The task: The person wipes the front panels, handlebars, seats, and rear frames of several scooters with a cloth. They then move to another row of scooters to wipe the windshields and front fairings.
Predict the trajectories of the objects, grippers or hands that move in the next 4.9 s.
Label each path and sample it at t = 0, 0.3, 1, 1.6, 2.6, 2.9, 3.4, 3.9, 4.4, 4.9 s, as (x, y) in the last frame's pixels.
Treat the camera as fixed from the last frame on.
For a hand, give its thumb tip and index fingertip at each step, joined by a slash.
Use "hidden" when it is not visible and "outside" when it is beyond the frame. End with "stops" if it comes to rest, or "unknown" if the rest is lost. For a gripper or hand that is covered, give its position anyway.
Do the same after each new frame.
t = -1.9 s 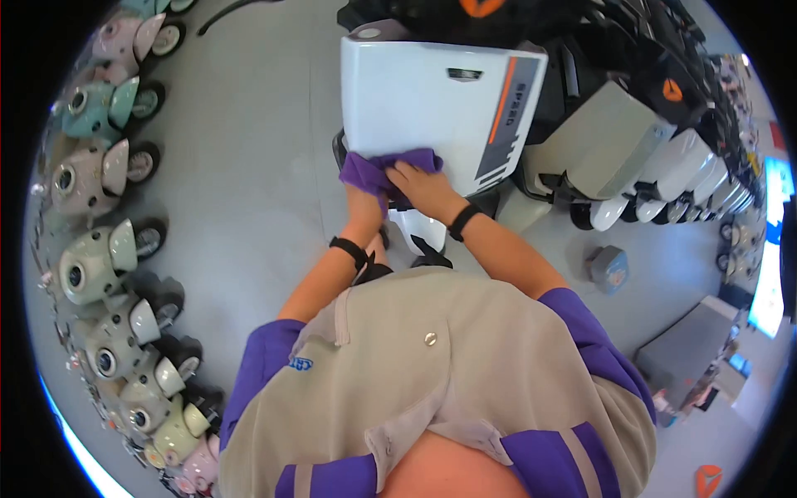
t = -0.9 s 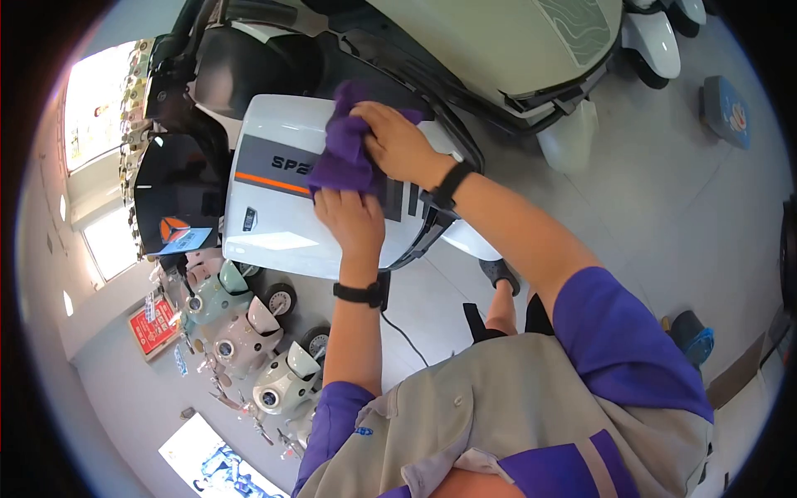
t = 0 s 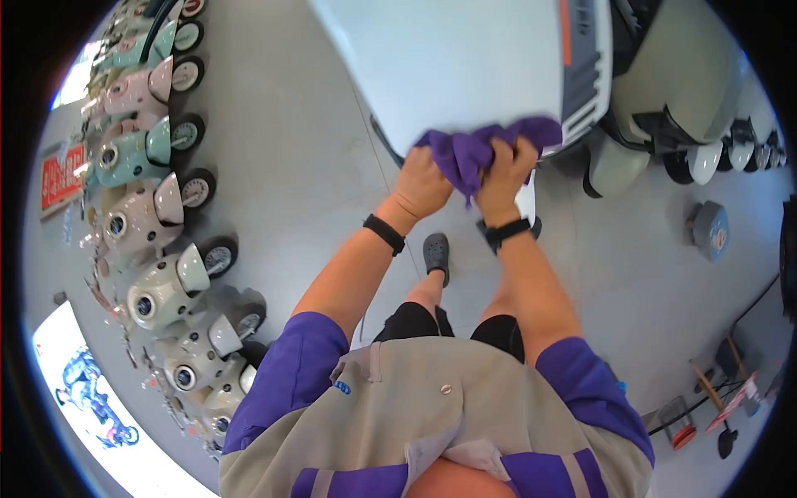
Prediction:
purple cleaning cloth: (476, 149) (371, 114) (509, 206) (509, 170) (497, 188) (498, 217) (637, 168) (651, 217) (537, 15) outside
left hand: (452, 170)/(460, 157) (360, 137)/(361, 116) (479, 210)/(481, 203) (500, 195)/(502, 178) (480, 209)/(480, 197) (500, 249)/(498, 241) (608, 180)/(622, 171) (638, 231)/(647, 226) (477, 81)/(495, 39) (360, 15)/outside
right hand: (477, 155)/(489, 134) (385, 128)/(359, 110) (522, 213)/(530, 201) (518, 182)/(521, 175) (496, 199)/(491, 192) (505, 235)/(502, 233) (646, 172)/(650, 163) (651, 234)/(653, 227) (604, 58)/(634, 16) outside

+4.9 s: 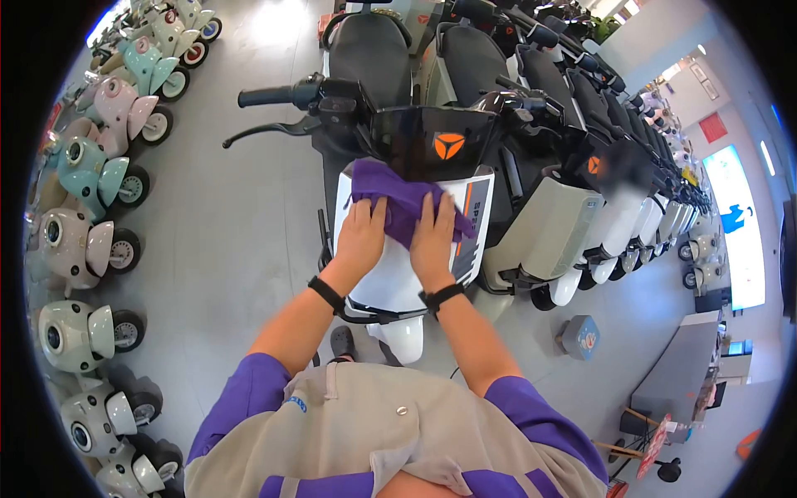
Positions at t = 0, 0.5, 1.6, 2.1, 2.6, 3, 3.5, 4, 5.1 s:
purple cleaning cloth: (403, 202) (415, 170) (212, 138) (247, 89) (252, 79) (260, 78) (276, 50) (374, 56) (392, 40)
left hand: (377, 225)/(383, 198) (335, 184)/(356, 151) (196, 148)/(203, 135) (230, 100)/(235, 85) (244, 81)/(247, 82) (252, 81)/(260, 87) (286, 35)/(292, 36) (343, 51)/(355, 46) (389, 36)/(389, 37)
right hand: (420, 222)/(426, 197) (474, 179)/(479, 151) (230, 125)/(222, 112) (259, 89)/(256, 74) (240, 94)/(240, 79) (248, 85)/(259, 71) (278, 57)/(284, 57) (359, 73)/(373, 70) (386, 40)/(390, 40)

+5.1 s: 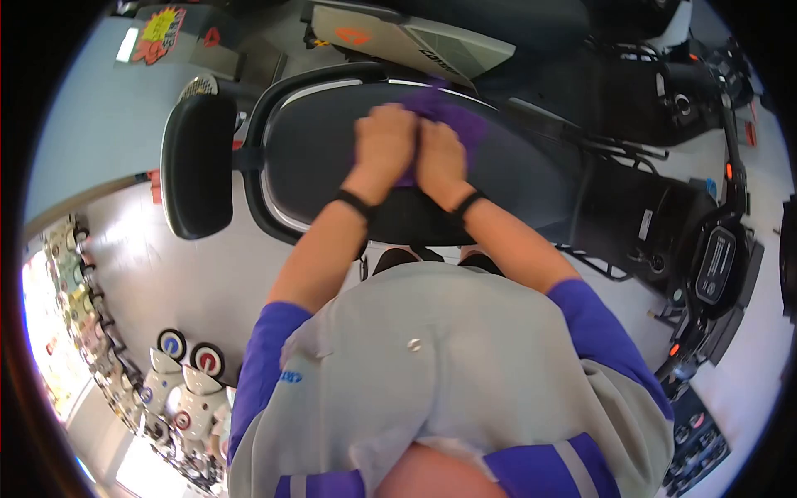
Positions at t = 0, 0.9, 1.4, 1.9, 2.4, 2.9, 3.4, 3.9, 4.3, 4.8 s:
purple cleaning cloth: (426, 127) (496, 131) (557, 170) (431, 92) (491, 106) (398, 92) (265, 193) (350, 104) (285, 162) (471, 202)
left hand: (403, 126)/(401, 127) (454, 125)/(457, 122) (555, 195)/(560, 187) (408, 86)/(403, 88) (505, 140)/(499, 133) (368, 92)/(365, 90) (288, 234)/(281, 220) (353, 137)/(356, 125) (271, 206)/(268, 191) (457, 241)/(460, 238)
right hand: (423, 140)/(421, 129) (490, 154)/(491, 143) (580, 188)/(578, 175) (454, 94)/(448, 88) (509, 113)/(508, 110) (421, 88)/(425, 83) (256, 195)/(255, 197) (410, 120)/(399, 100) (307, 186)/(291, 179) (504, 233)/(498, 224)

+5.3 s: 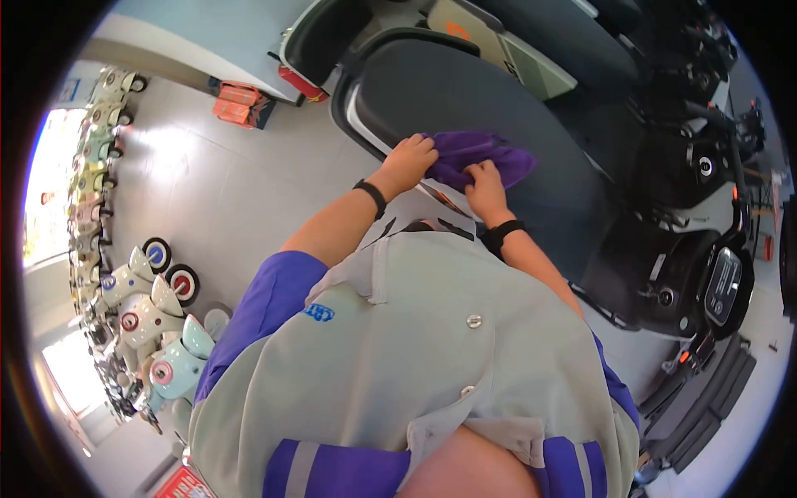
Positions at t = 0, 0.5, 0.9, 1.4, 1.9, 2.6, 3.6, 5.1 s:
purple cleaning cloth: (473, 158) (362, 107) (335, 98) (291, 32) (323, 8) (277, 68) (357, 97) (348, 135)
left hand: (426, 164)/(433, 158) (329, 127)/(334, 120) (317, 109)/(327, 101) (265, 19)/(269, 9) (304, 14)/(309, 8) (294, 73)/(300, 72) (353, 99)/(366, 78) (349, 134)/(355, 114)
right hand: (471, 185)/(465, 173) (355, 129)/(347, 124) (335, 113)/(331, 110) (315, 19)/(327, 12) outside (257, 60)/(264, 48) (336, 125)/(341, 124) (339, 176)/(338, 182)

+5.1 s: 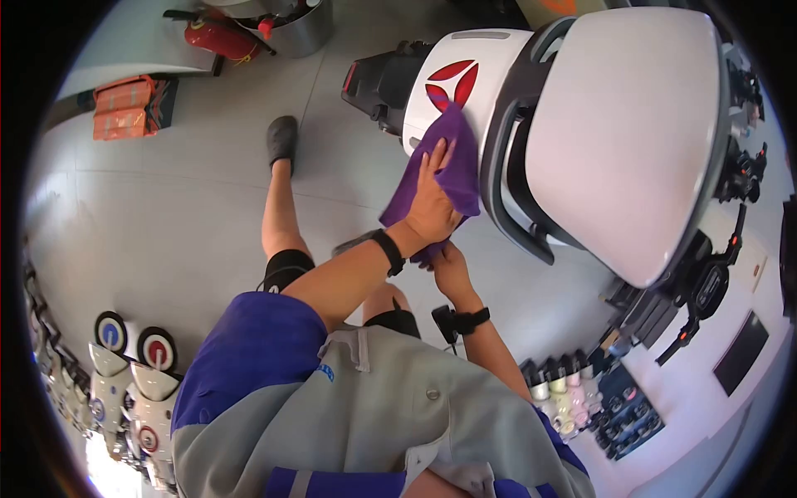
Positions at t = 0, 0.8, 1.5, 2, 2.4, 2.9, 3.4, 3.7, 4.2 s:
purple cleaning cloth: (436, 177) (482, 229) (549, 253) (565, 256) (545, 250) (612, 259) (661, 302) (662, 371) (611, 413)
left hand: (465, 197)/(469, 156) (475, 210)/(473, 191) (518, 253)/(513, 244) (530, 258)/(534, 253) (539, 275)/(541, 269) (610, 260)/(605, 252) (672, 296)/(667, 292) (672, 361)/(675, 356) (627, 409)/(625, 406)
right hand: (431, 245)/(423, 248) (506, 233)/(494, 229) (569, 256)/(572, 262) (579, 257)/(583, 260) (548, 240)/(542, 234) (612, 255)/(613, 255) (658, 309)/(656, 305) (658, 378)/(659, 376) (604, 416)/(604, 412)

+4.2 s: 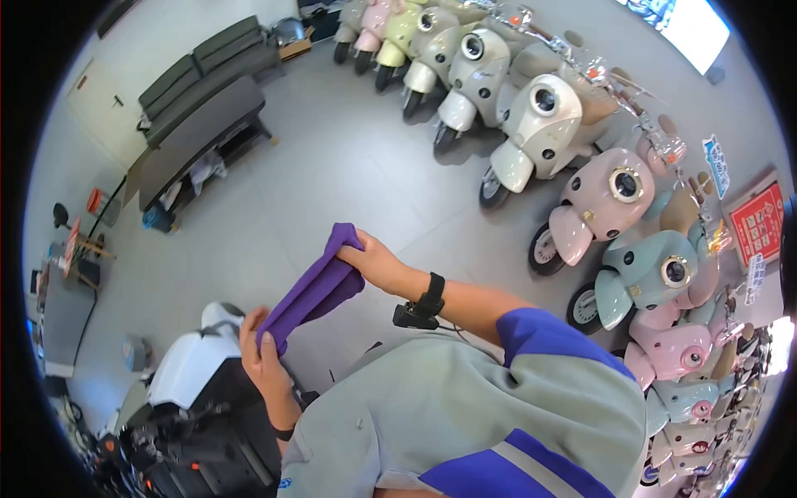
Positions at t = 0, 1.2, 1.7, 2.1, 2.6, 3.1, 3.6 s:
purple cleaning cloth: (316, 289) (457, 60) (478, 19) (488, 32) (497, 19) (503, 11) (507, 7)
left hand: (264, 330)/(268, 321) (436, 45)/(439, 43) (458, 8)/(461, 8) (476, 28)/(481, 28) (485, 11)/(491, 10) (494, 10)/(500, 3) (509, 3)/(511, 4)
right hand: (338, 249)/(333, 246) (484, 63)/(482, 66) (501, 22)/(501, 24) (494, 40)/(502, 37) (510, 30)/(514, 30) (502, 17)/(506, 11) (505, 15)/(510, 10)

